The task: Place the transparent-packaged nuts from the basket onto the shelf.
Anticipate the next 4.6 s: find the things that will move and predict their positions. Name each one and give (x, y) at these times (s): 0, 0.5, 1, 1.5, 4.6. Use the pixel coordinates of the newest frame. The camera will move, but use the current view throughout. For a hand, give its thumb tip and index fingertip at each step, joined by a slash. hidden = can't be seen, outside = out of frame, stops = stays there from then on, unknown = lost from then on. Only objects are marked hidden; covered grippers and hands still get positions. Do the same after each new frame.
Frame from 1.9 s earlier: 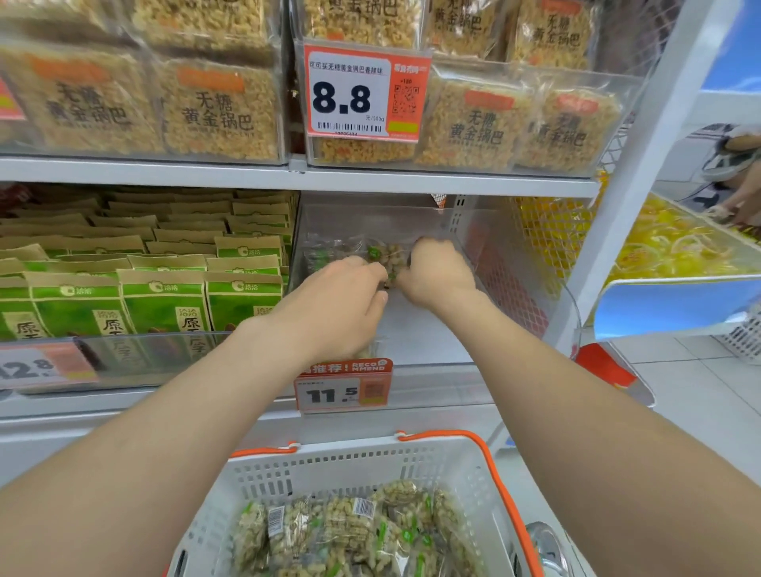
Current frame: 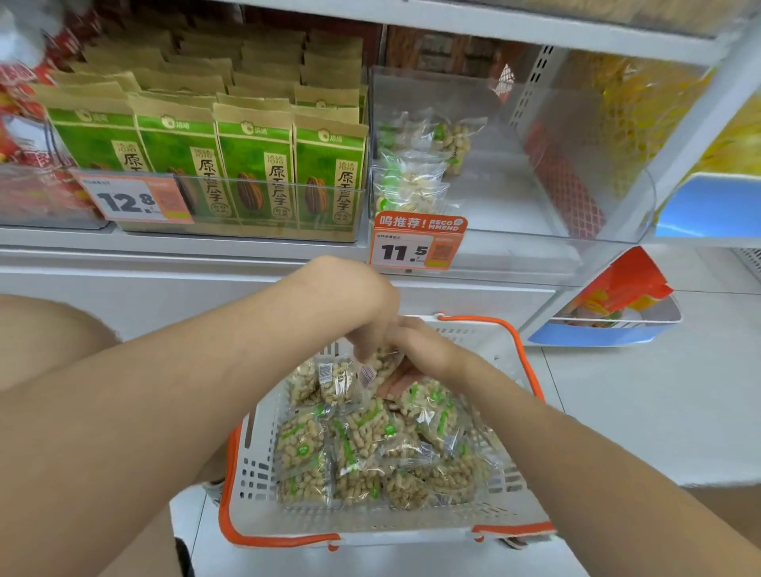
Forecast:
clear nut packet with green label: (380, 366) (427, 311) (459, 193) (474, 163) (448, 148)
left hand: (371, 351)/(358, 329) (469, 265)/(441, 284) (459, 108)/(434, 151) (437, 150)/(436, 154) (323, 356)/(311, 326)
right hand: (380, 342)/(370, 350) (463, 234)/(448, 310) (496, 119)/(497, 181) (504, 130)/(506, 153) (357, 336)/(348, 349)

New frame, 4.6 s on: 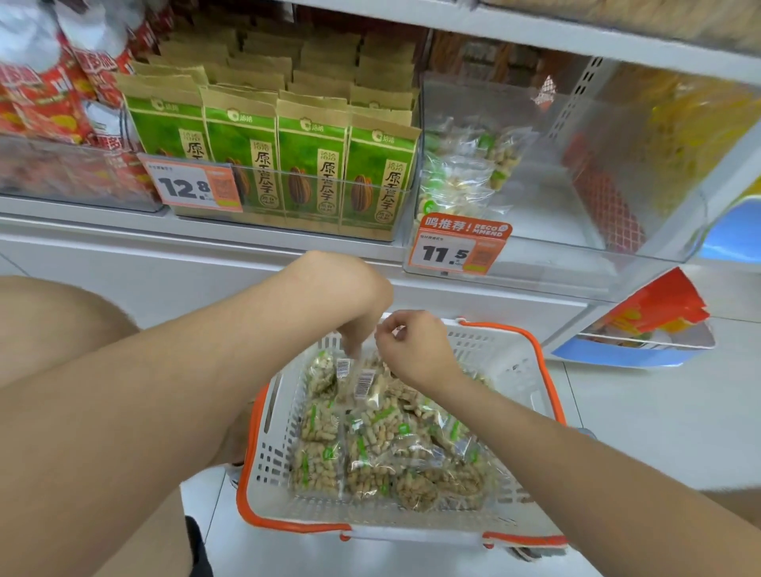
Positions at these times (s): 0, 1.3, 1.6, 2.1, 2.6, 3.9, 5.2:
clear nut packet with green label: (363, 375) (539, 141) (527, 147) (499, 176) (502, 173) stops
clear nut packet with green label: hidden hidden hidden hidden hidden (452, 405) (508, 247)
left hand: (358, 349)/(348, 319) (498, 177)/(482, 181) (504, 190)/(474, 181) (504, 193)/(471, 180) (519, 185)/(487, 182) (454, 371)/(458, 377) (524, 245)/(476, 254)
right hand: (389, 333)/(380, 345) (541, 148)/(558, 144) (537, 154)/(543, 150) (505, 181)/(517, 179) (529, 174)/(544, 180) (524, 447)/(500, 417) (513, 219)/(568, 180)

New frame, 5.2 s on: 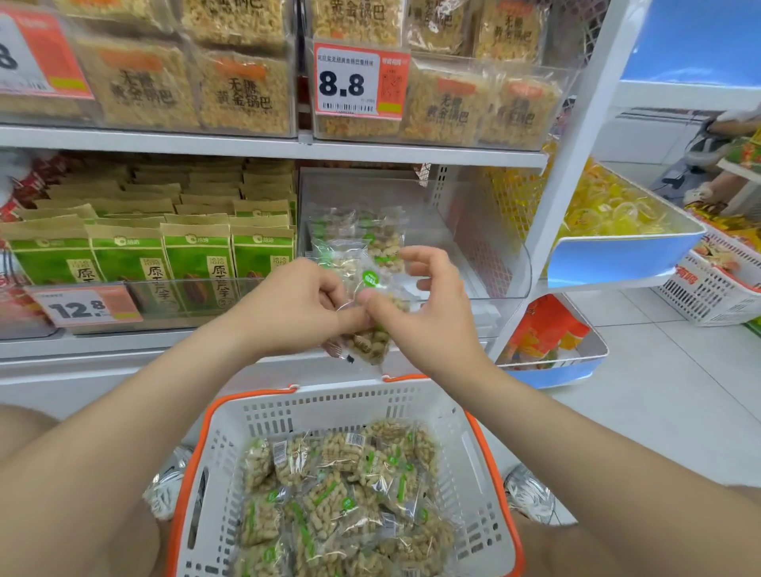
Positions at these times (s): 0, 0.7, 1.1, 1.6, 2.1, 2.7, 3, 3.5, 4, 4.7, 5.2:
clear nut packet with green label: (371, 315) (410, 234) (384, 254) (388, 259) stops
clear nut packet with green label: hidden hidden hidden hidden hidden hidden hidden hidden (331, 457) (363, 306) (374, 224)
left hand: (376, 313)/(343, 327) (364, 314)/(358, 279) (355, 304)/(344, 285) (358, 308)/(358, 276) (359, 402)/(338, 398) (322, 413)/(327, 425) (302, 412)/(314, 413) (298, 409)/(313, 409) (297, 461)/(311, 398) (385, 296)/(355, 280) (325, 219)/(332, 184)
right hand: (365, 294)/(401, 256) (414, 219)/(428, 228) (390, 250)/(400, 242) (398, 259)/(420, 269) (410, 341)/(424, 358) (404, 470)/(392, 465) (360, 460)/(342, 450) (362, 475)/(341, 471) (329, 419)/(334, 430) (372, 248)/(366, 262) (388, 205)/(395, 219)

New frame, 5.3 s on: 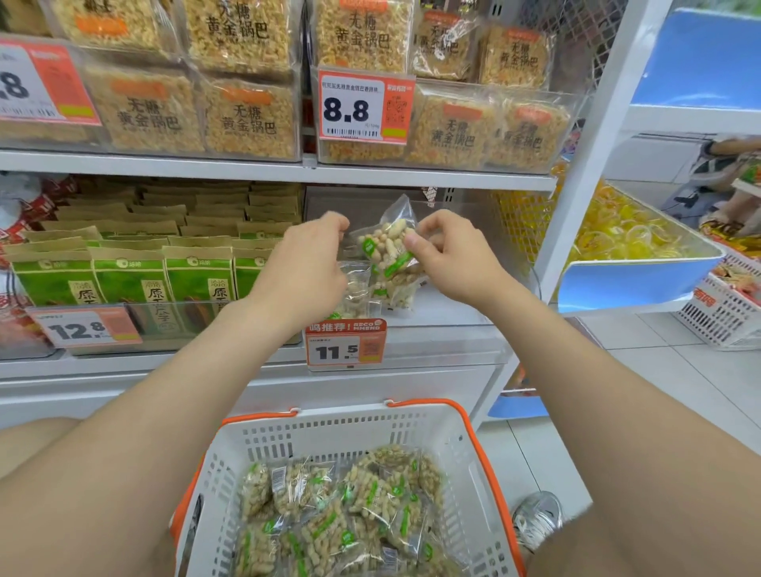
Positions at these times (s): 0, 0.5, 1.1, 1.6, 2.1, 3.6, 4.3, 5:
clear nut packet with green label: (391, 246) (395, 291) (391, 287) (392, 291) (392, 303) stops
clear nut packet with green label: (327, 538) (327, 538) (327, 538) (327, 538) (327, 538) (322, 538) (358, 442) (392, 259)
left hand: (323, 261)/(342, 223) (365, 280)/(349, 291) (366, 281)/(352, 281) (365, 282)/(354, 287) (378, 373)/(345, 375) (306, 442)/(325, 437) (358, 440)/(337, 435) (375, 287)/(362, 276)
right hand: (406, 234)/(416, 239) (419, 295)/(428, 276) (375, 305)/(403, 271) (385, 304)/(422, 291) (399, 359)/(410, 364) (348, 508)/(332, 488) (363, 388)/(353, 369) (393, 243)/(399, 213)

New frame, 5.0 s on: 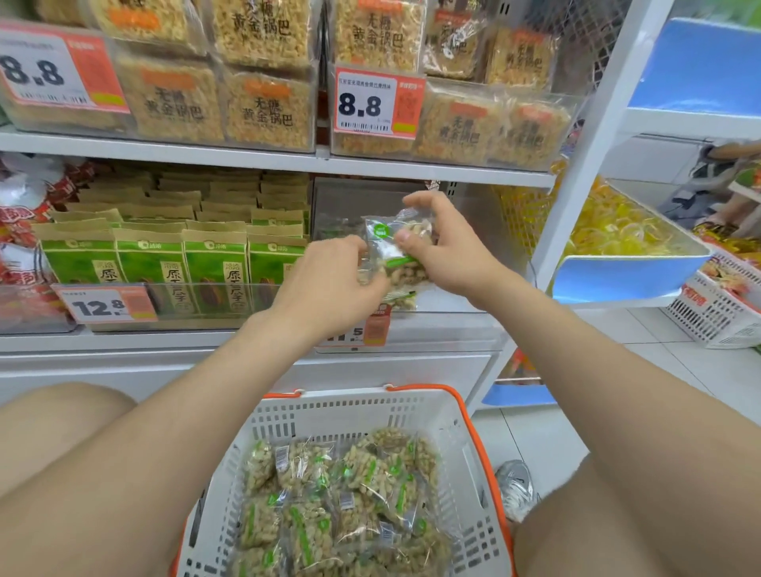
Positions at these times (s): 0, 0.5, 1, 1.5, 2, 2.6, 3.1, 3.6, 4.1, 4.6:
clear nut packet with green label: (398, 247) (400, 265) (394, 281) (400, 281) (405, 281) (405, 281) (405, 281) (405, 281) (405, 281) hidden
clear nut packet with green label: (369, 472) (369, 472) (369, 472) (369, 472) (363, 469) (356, 465) (353, 460) (347, 423) (376, 329) (388, 283)
left hand: (383, 272)/(370, 262) (362, 283)/(358, 282) (360, 289)/(351, 301) (366, 310)/(338, 322) (311, 445)/(292, 445) (299, 448)/(303, 453) (300, 449)/(298, 456) (343, 447)/(321, 427) (361, 328)/(369, 314) (371, 265)/(367, 269)
right hand: (399, 232)/(406, 205) (425, 253)/(421, 232) (395, 293)/(406, 268) (393, 299)/(388, 308) (363, 462)/(353, 469) (382, 518)/(358, 487) (365, 507)/(351, 482) (352, 397)/(341, 437) (410, 300)/(402, 337) (380, 252)/(413, 266)

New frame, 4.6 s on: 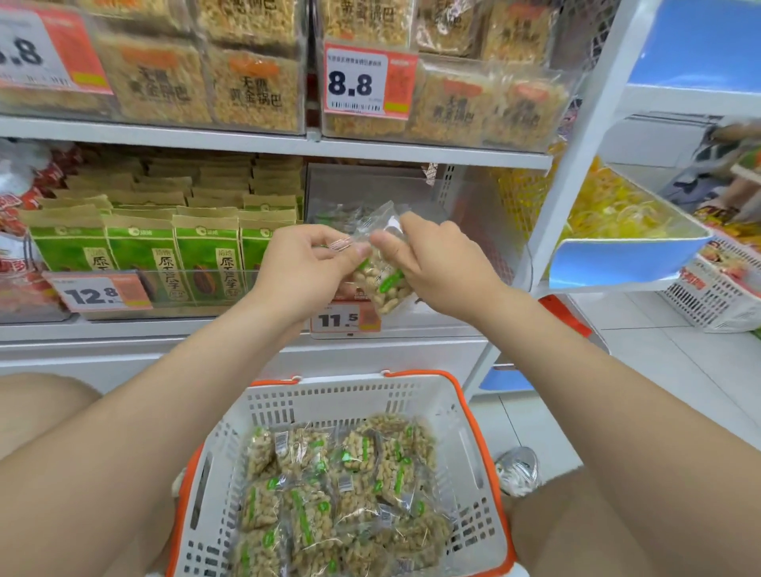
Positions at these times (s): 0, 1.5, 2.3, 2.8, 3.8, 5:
clear nut packet with green label: (383, 268) (402, 282) (411, 308) stops
clear nut packet with green label: (369, 556) (369, 556) (383, 556) (381, 548) (378, 357) (391, 260)
left hand: (364, 248)/(360, 253) (393, 290)/(376, 298) (372, 545)/(390, 538) (361, 548)/(371, 561) (348, 283)/(364, 270) (403, 294)/(386, 247)
right hand: (372, 235)/(407, 249) (407, 275)/(424, 245) (420, 451)/(407, 454) (409, 439)/(399, 448) (357, 333)/(358, 331) (401, 269)/(402, 240)

